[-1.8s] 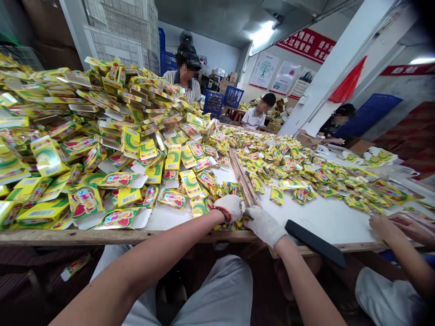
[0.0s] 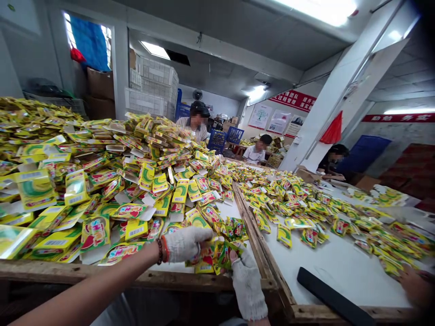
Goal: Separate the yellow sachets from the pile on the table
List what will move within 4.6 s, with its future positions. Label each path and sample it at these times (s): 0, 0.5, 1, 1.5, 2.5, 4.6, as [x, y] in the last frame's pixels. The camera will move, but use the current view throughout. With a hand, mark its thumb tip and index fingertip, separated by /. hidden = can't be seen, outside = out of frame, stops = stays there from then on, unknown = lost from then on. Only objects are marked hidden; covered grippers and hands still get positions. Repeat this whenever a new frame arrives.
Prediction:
yellow watermelon-print carton: hidden [208, 260] [212, 258] [216, 266] [297, 183] hidden
right hand: [231, 250]/[228, 244] [232, 251]/[230, 251] [227, 256]/[225, 251] [222, 265]/[220, 276] [275, 230]/[274, 223] [236, 244]/[235, 238]

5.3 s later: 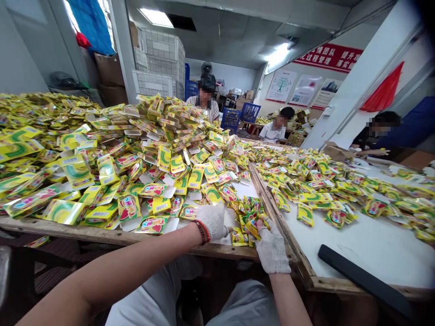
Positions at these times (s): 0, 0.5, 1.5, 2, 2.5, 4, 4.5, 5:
yellow watermelon-print carton: [219, 230] [222, 230] [228, 229] [235, 230] [270, 200] hidden hidden hidden
yellow watermelon-print carton: [190, 212] [190, 212] [190, 212] [190, 212] [190, 212] [190, 212] [190, 212] [217, 223]
bunch of yellow-green sachets: [257, 225] [249, 228] [243, 229] hidden hidden hidden hidden hidden
bunch of yellow-green sachets: hidden hidden hidden hidden [243, 233] [243, 227] [238, 230] [238, 224]
right hand: [257, 220]/[256, 218] [249, 222]/[246, 217] [243, 226]/[238, 223] [242, 234]/[238, 226] [274, 203]/[276, 206] [254, 227]/[247, 219] [238, 227]/[237, 224] [240, 220]/[239, 217]

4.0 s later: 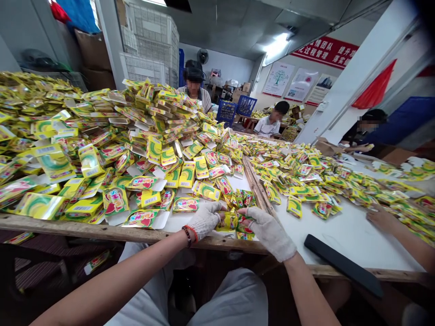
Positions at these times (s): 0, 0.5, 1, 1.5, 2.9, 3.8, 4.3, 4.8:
yellow watermelon-print carton: [186, 205] [186, 205] [208, 216] [221, 219] hidden hidden hidden hidden
bunch of yellow-green sachets: hidden hidden hidden hidden [238, 203] [234, 211] [240, 213] [245, 215]
left hand: [225, 216]/[227, 214] [218, 218]/[216, 207] [204, 225]/[209, 210] [210, 226]/[220, 209] [228, 201]/[227, 201] [233, 211]/[228, 207] [212, 203]/[220, 187] [210, 202]/[216, 190]
right hand: [245, 219]/[239, 211] [229, 220]/[228, 216] [231, 213]/[231, 210] [233, 217]/[232, 217] [245, 207]/[243, 203] [237, 208]/[238, 205] unknown

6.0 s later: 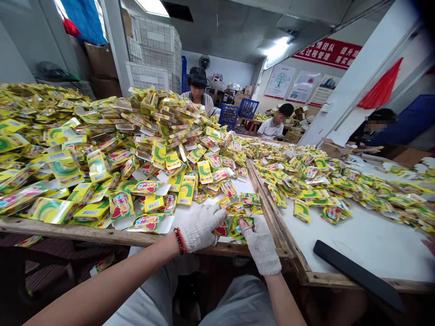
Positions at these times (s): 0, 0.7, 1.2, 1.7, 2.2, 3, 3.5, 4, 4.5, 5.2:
yellow watermelon-print carton: [187, 189] [187, 189] [187, 189] [187, 189] [187, 189] [187, 189] [187, 189] [187, 189] [187, 189] [212, 220]
bunch of yellow-green sachets: hidden hidden hidden [237, 212] [237, 212] [235, 219] [234, 220] [227, 228] [224, 230] [234, 220]
left hand: [215, 233]/[225, 216] [219, 235]/[230, 217] [219, 234]/[229, 216] [230, 229]/[228, 225] [230, 207]/[225, 201] [238, 222]/[236, 223] [226, 214]/[225, 212] [230, 227]/[225, 219] [222, 228]/[216, 214] [206, 221]/[209, 212]
right hand: [241, 220]/[242, 220] [241, 221]/[237, 217] [237, 224]/[234, 219] [232, 230]/[238, 241] [264, 192]/[263, 195] [238, 219]/[239, 224] [241, 218]/[240, 219] [232, 221]/[231, 222] [224, 227]/[222, 221] [233, 217]/[230, 213]

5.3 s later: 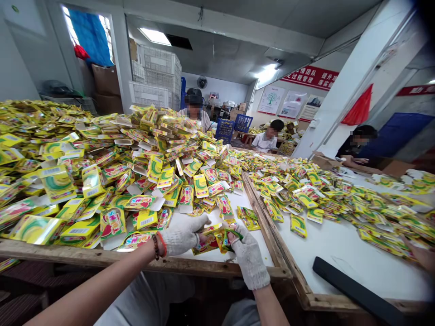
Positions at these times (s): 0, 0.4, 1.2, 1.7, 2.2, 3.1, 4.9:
yellow watermelon-print carton: [207, 237] [213, 237] [221, 244] [219, 243] [270, 197] hidden hidden
yellow watermelon-print carton: [200, 186] [200, 186] [200, 186] [200, 186] [200, 186] [200, 186] [221, 215]
bunch of yellow-green sachets: hidden hidden hidden hidden [233, 234] [233, 225] [240, 224]
left hand: [205, 241]/[207, 228] [204, 248]/[216, 225] [209, 251]/[224, 233] [215, 253]/[223, 231] [231, 213]/[227, 218] [225, 224]/[224, 216] [223, 213]/[225, 215]
right hand: [227, 232]/[225, 230] [234, 232]/[233, 232] [234, 242]/[227, 240] [223, 244]/[225, 258] [271, 216]/[266, 213] [246, 221]/[246, 225] [244, 220]/[238, 218]

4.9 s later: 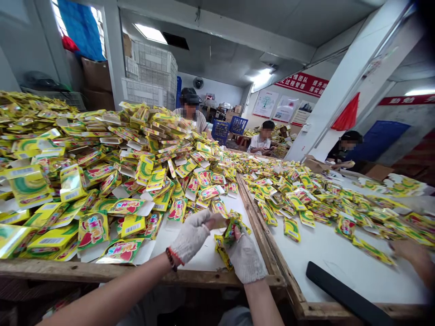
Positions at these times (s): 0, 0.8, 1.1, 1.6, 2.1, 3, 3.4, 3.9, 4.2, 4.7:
yellow watermelon-print carton: [213, 222] [211, 257] [203, 239] [206, 248] [208, 250] [207, 248] [204, 242] stops
bunch of yellow-green sachets: [234, 231] [225, 243] [235, 234] [223, 253] [223, 257] [224, 250] [231, 244] [222, 243] [225, 244] [221, 245]
left hand: [216, 219]/[218, 222] [196, 257]/[223, 229] [200, 250]/[202, 229] [196, 256]/[207, 239] [191, 259]/[208, 243] [191, 255]/[209, 236] [200, 252]/[205, 234] [203, 259]/[205, 237] [204, 260]/[207, 237] [197, 253]/[207, 238]
right hand: [238, 226]/[231, 224] [216, 249]/[210, 242] [234, 230]/[234, 223] [223, 244]/[219, 246] [223, 241]/[221, 245] [223, 248]/[218, 247] [233, 238]/[231, 241] [225, 238]/[223, 240] [228, 239]/[226, 239] [220, 241]/[219, 250]

